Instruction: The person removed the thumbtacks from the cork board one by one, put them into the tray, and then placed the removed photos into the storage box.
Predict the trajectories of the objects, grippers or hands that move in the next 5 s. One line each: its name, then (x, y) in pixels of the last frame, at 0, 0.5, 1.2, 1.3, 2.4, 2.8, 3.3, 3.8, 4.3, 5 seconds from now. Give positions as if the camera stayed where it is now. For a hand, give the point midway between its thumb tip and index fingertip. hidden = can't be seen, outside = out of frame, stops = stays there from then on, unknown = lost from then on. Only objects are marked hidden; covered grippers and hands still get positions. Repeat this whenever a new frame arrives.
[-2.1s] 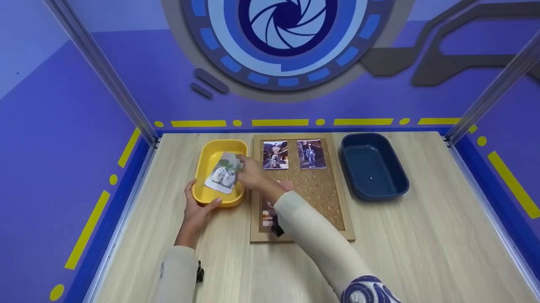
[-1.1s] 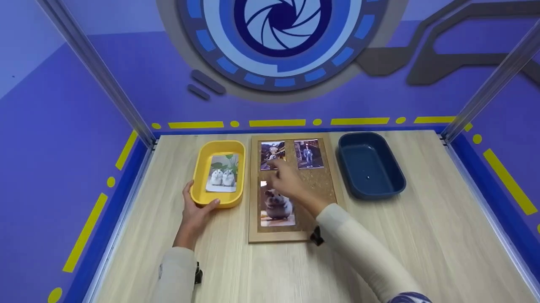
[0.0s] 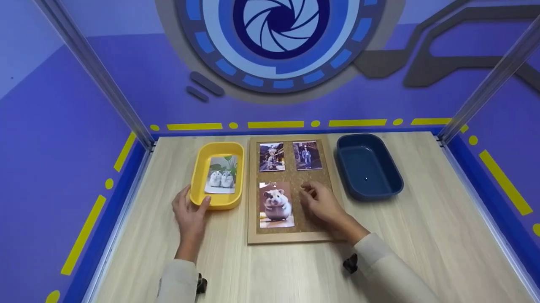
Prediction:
left hand: (203, 194) (239, 206) (276, 211) (276, 210) (273, 207) stops
right hand: (304, 193) (305, 195) (302, 199) (301, 200) (290, 199) (289, 198) (286, 196) (280, 194) stops

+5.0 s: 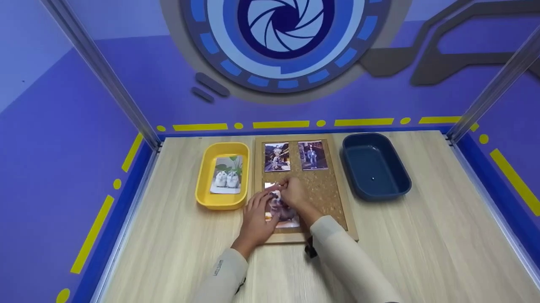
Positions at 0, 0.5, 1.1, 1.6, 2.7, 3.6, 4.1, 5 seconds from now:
small metal thumbtack: (280, 184) (281, 185) (281, 184) (283, 184) (284, 183) (328, 161) (360, 157) (370, 178)
right hand: (284, 191) (284, 191) (284, 192) (285, 191) (287, 187) (332, 165) (363, 162) (376, 182)

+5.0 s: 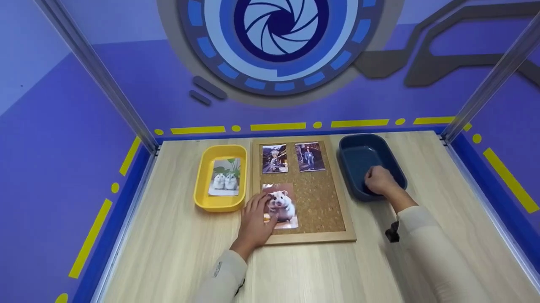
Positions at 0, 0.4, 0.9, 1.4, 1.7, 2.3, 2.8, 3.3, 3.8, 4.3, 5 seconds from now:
right hand: (373, 182) (373, 185) (370, 182) (361, 167) (345, 168) (311, 184) (299, 187) (296, 188) (291, 198) stops

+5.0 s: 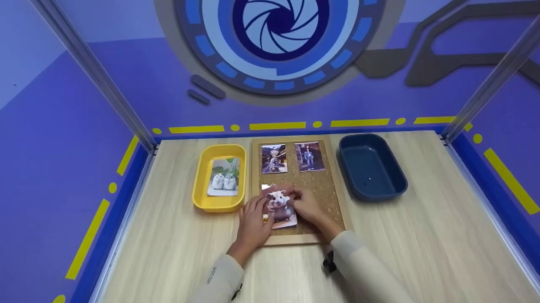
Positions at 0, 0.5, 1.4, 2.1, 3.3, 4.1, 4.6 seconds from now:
left hand: (273, 209) (265, 212) (215, 201) (207, 195) (218, 199) stops

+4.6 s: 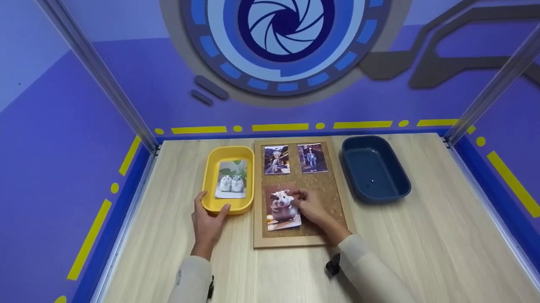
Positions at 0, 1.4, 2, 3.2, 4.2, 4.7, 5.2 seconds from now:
photo of one hamster on brown background: (283, 207) (285, 200) (275, 196) (248, 178) (234, 180) (231, 181) (230, 183)
right hand: (293, 202) (295, 197) (286, 192) (260, 176) (243, 178) (237, 176) (239, 178)

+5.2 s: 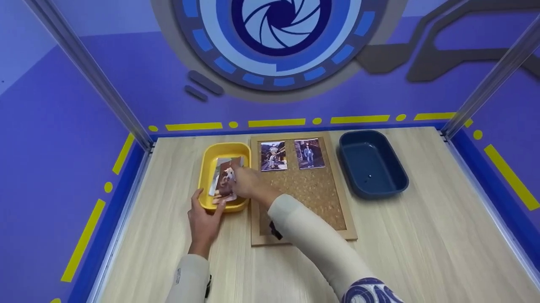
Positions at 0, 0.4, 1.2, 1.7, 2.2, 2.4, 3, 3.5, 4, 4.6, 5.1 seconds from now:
left hand: (216, 197) (217, 197) (216, 198) (216, 197) (206, 192) (203, 187) (250, 176) (282, 180) (293, 180) (299, 175) (304, 169)
right hand: (235, 175) (234, 176) (267, 169) (302, 180) (308, 177) (310, 176) (317, 176) (316, 176) (317, 175) stops

